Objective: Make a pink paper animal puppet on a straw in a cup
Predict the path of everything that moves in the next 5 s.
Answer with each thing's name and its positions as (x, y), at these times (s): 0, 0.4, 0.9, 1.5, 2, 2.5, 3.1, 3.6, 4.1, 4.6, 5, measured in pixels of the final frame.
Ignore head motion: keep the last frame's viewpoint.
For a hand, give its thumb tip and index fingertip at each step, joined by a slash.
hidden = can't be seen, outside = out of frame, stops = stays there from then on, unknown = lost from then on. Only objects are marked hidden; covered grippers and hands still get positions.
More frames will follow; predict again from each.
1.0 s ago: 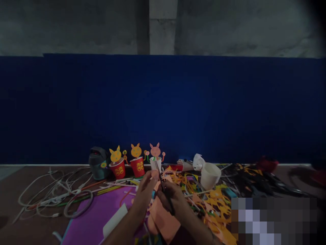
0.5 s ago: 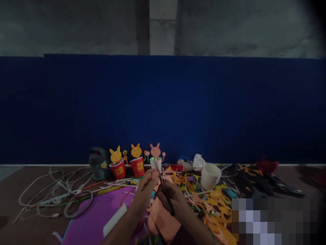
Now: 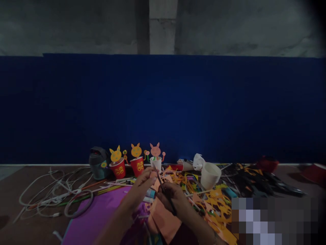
black-handled scissors: (161, 182) (161, 183) (160, 190) (165, 182) (166, 199) (167, 193) (182, 172) (155, 204) (167, 198) (165, 206) (194, 191)
peach-pink paper sheet: (165, 219) (165, 219) (165, 219) (165, 219) (165, 219) (168, 218) (185, 197) (186, 193) (186, 193) (186, 193) (183, 190)
pink paper circle: (154, 176) (153, 176) (151, 179) hidden hidden hidden (154, 220) (159, 224) (163, 227) (169, 231) (172, 230)
left hand: (157, 177)/(160, 176) (156, 177)/(159, 177) (153, 181)/(154, 183) (157, 195)/(157, 193) (155, 209)/(161, 202) (159, 200)/(161, 198) (146, 211)/(151, 209) (147, 221)/(151, 225) (138, 226)/(148, 222) (142, 224)/(146, 228) outside/(174, 236)
right hand: (156, 196)/(161, 198) (154, 196)/(160, 198) (154, 198)/(159, 201) (158, 190)/(160, 190) (170, 206)/(166, 209) (168, 199)/(162, 200) (188, 178)/(182, 173) (163, 216)/(155, 206) (168, 202)/(163, 195) (173, 211)/(167, 205) (193, 190)/(196, 184)

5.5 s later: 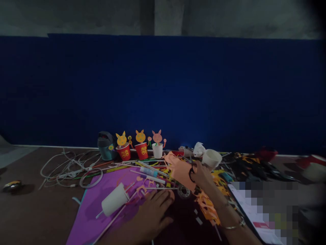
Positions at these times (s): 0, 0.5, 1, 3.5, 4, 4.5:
black-handled scissors: (193, 167) (204, 153) (203, 159) (186, 168) stops
peach-pink paper sheet: (182, 171) (190, 166) (184, 172) (152, 152) (146, 178) (144, 180)
white marker pen: (156, 180) (156, 180) hidden hidden hidden (159, 171)
left hand: (172, 224)/(176, 201) (159, 195)/(164, 191) (155, 163)/(153, 159) (149, 160)/(147, 158) (144, 192)/(140, 179) (142, 214)/(146, 212)
right hand: (194, 171)/(193, 164) (200, 158)/(201, 151) (196, 159)/(198, 153) unknown

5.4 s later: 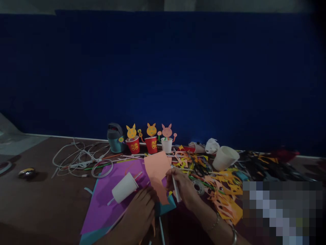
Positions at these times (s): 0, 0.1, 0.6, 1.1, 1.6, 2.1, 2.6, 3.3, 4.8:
white marker pen: (176, 187) (170, 180) (178, 182) (170, 189) (171, 190) (171, 192) (170, 192) (170, 192) (169, 187)
white paper cup with straw: (125, 188) (125, 188) (125, 188) (125, 188) (125, 188) (125, 188) (125, 188) (116, 192) (116, 192)
left hand: (154, 208)/(159, 199) (153, 207)/(160, 199) (152, 207)/(159, 201) (152, 206)/(158, 204) (152, 205)/(157, 206) (151, 203)/(155, 207) (146, 198)/(152, 196) (146, 195)/(154, 182) (147, 195)/(154, 183)
right hand: (172, 176)/(166, 172) (169, 180)/(166, 176) (167, 177)/(169, 181) (161, 187)/(166, 190) (161, 188)/(167, 190) (162, 192)/(166, 193) (161, 191)/(165, 193) (161, 191)/(165, 193) (161, 185)/(165, 188)

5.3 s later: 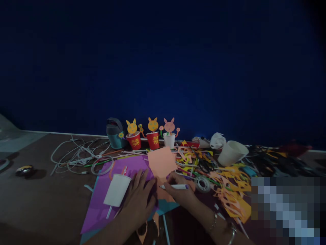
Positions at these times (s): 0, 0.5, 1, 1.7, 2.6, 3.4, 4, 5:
right hand: (166, 184)/(170, 185) (167, 188)/(172, 189) (166, 186)/(171, 188) (168, 183)/(174, 187) (167, 182)/(172, 186) (169, 178)/(174, 183) (171, 183)/(177, 185) (165, 186)/(171, 189)

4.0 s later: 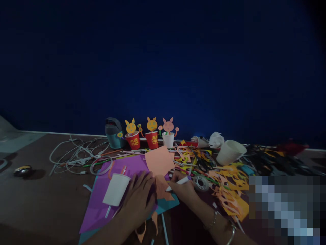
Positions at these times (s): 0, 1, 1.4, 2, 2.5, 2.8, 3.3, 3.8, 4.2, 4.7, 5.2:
white marker pen: (178, 183) (174, 188) (173, 188) (173, 185) (174, 188) (178, 184) (177, 186) (176, 183) (177, 184) (182, 179) (178, 182)
right hand: (169, 183)/(175, 184) (164, 185)/(170, 188) (162, 185)/(168, 189) (162, 182)/(168, 185) (163, 185)/(170, 187) (168, 180)/(174, 185) (170, 184)/(174, 187) (168, 180)/(174, 183) (168, 182)/(175, 185) (173, 174)/(179, 180) (169, 179)/(175, 183)

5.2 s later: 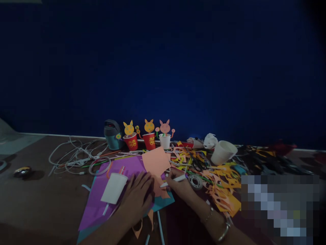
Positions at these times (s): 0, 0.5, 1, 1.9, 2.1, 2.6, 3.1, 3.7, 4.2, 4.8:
white marker pen: (173, 181) (173, 184) (173, 185) (173, 183) (173, 184) (169, 185) stops
right hand: (164, 178)/(170, 182) (164, 183)/(170, 186) (163, 184)/(170, 186) (164, 180)/(170, 183) (164, 183)/(170, 185) (159, 182)/(166, 185) (158, 185)/(165, 189) (158, 185)/(165, 189) (159, 184)/(165, 187) (161, 183)/(168, 185)

